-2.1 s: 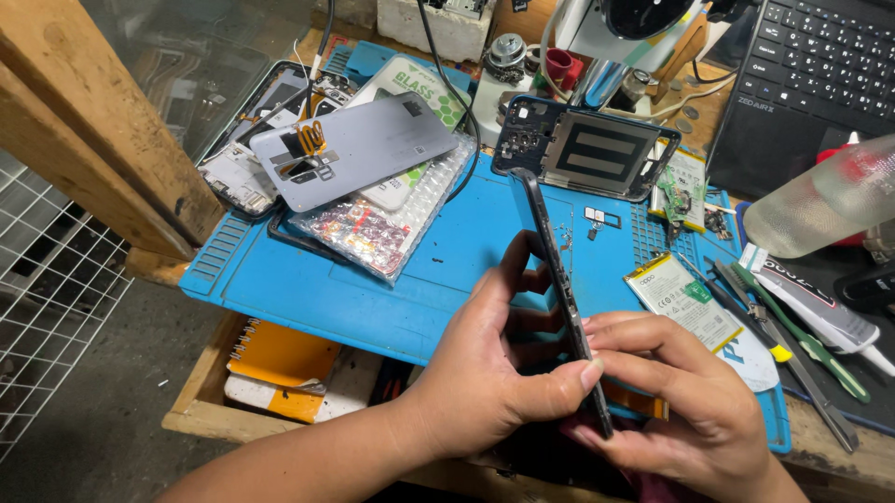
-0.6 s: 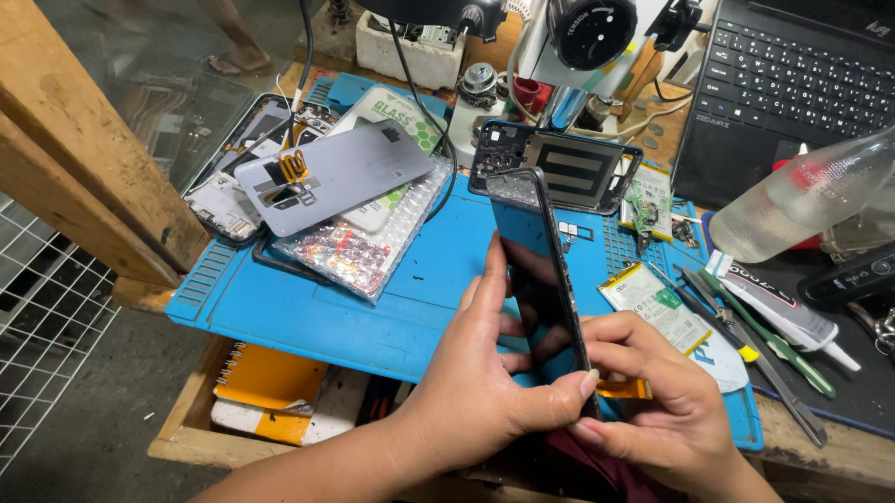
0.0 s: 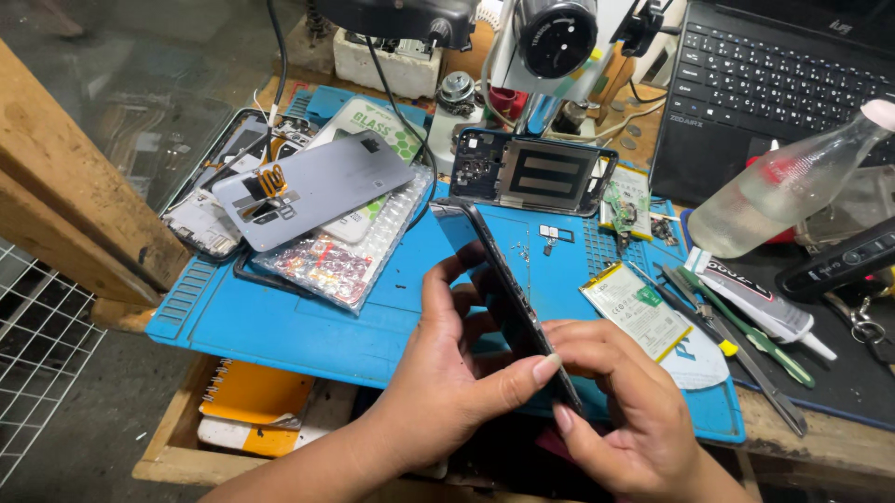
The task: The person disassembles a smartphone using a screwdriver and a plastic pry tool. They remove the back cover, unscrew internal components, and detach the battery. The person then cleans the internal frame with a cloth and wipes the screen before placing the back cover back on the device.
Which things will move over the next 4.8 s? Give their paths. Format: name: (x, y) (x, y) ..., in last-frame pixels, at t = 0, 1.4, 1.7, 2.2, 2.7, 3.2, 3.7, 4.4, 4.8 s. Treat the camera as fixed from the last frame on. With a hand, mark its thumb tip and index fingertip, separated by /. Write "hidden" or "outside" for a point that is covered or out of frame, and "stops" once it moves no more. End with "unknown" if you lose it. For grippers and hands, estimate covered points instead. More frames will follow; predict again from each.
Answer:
black phone screen assembly with orange flex cable: (512, 307) (530, 376) (533, 376) (530, 364) (533, 374) (533, 345) (530, 346) (533, 367) (536, 371)
white plastic pry card: (695, 362) (695, 362) (682, 364) (755, 353) (645, 455) (680, 381) (651, 371) (619, 430) (622, 434)
left hand: (544, 373)/(486, 259) (485, 403)/(491, 374) (485, 399)/(493, 369) (484, 383)/(491, 358) (484, 396)/(490, 372) (493, 365)/(498, 350) (493, 369)/(498, 352) (496, 398)/(499, 370) (493, 405)/(498, 371)
right hand: (558, 413)/(549, 353) (732, 376)/(727, 344) (708, 395)/(688, 343) (800, 390)/(795, 365) (693, 482)/(678, 433) (677, 383)/(677, 352) (651, 365)/(647, 335) (636, 439)/(612, 372) (636, 435)/(613, 371)

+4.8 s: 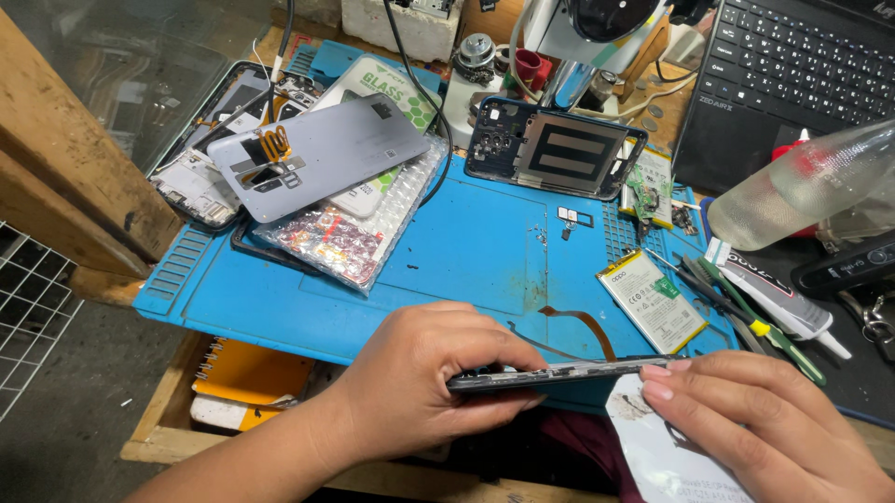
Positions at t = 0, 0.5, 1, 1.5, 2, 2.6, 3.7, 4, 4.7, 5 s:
white plastic pry card: (671, 450) (671, 441) (671, 442) (679, 449) (688, 447) (684, 443) (671, 434) (658, 428) (619, 442) (665, 435)
left hand: (523, 408)/(530, 373) (527, 412)/(531, 375) (534, 426)/(530, 385) (539, 448)/(531, 393) (515, 424)/(543, 389) (552, 429)/(563, 404) (546, 415)/(555, 379) (548, 405)/(552, 371) (548, 418)/(559, 380) (545, 411)/(561, 378)
right hand: (675, 446)/(657, 379) (679, 446)/(653, 366) (682, 463)/(650, 369) (689, 472)/(650, 389) (706, 483)/(655, 389) (703, 478)/(652, 388) (683, 460)/(633, 382) (670, 453)/(633, 379) (631, 432)/(612, 388) (680, 438)/(633, 379)

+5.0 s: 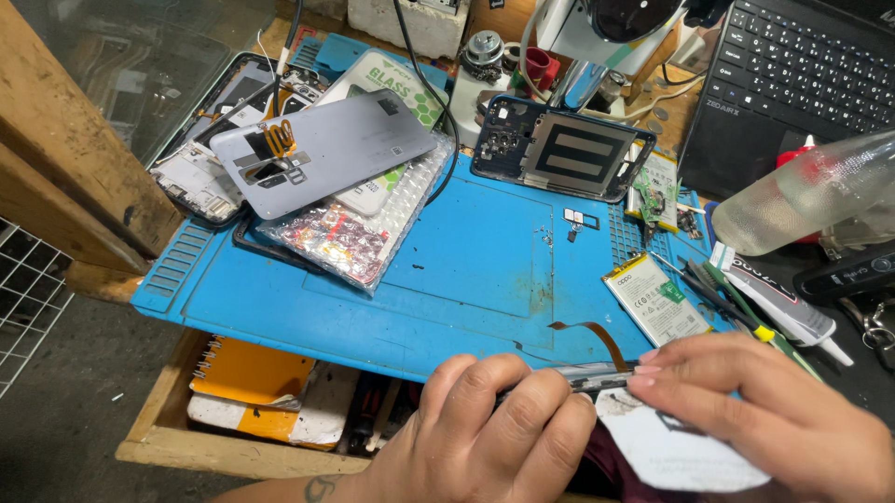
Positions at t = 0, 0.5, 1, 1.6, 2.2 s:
left hand: (557, 419)/(576, 386) (547, 427)/(564, 394) (561, 447)/(575, 414) (555, 424)/(564, 384) (552, 437)/(571, 386)
right hand: (689, 446)/(644, 385) (676, 501)/(644, 393) (684, 459)/(637, 402) (697, 463)/(685, 413) (695, 454)/(671, 399)

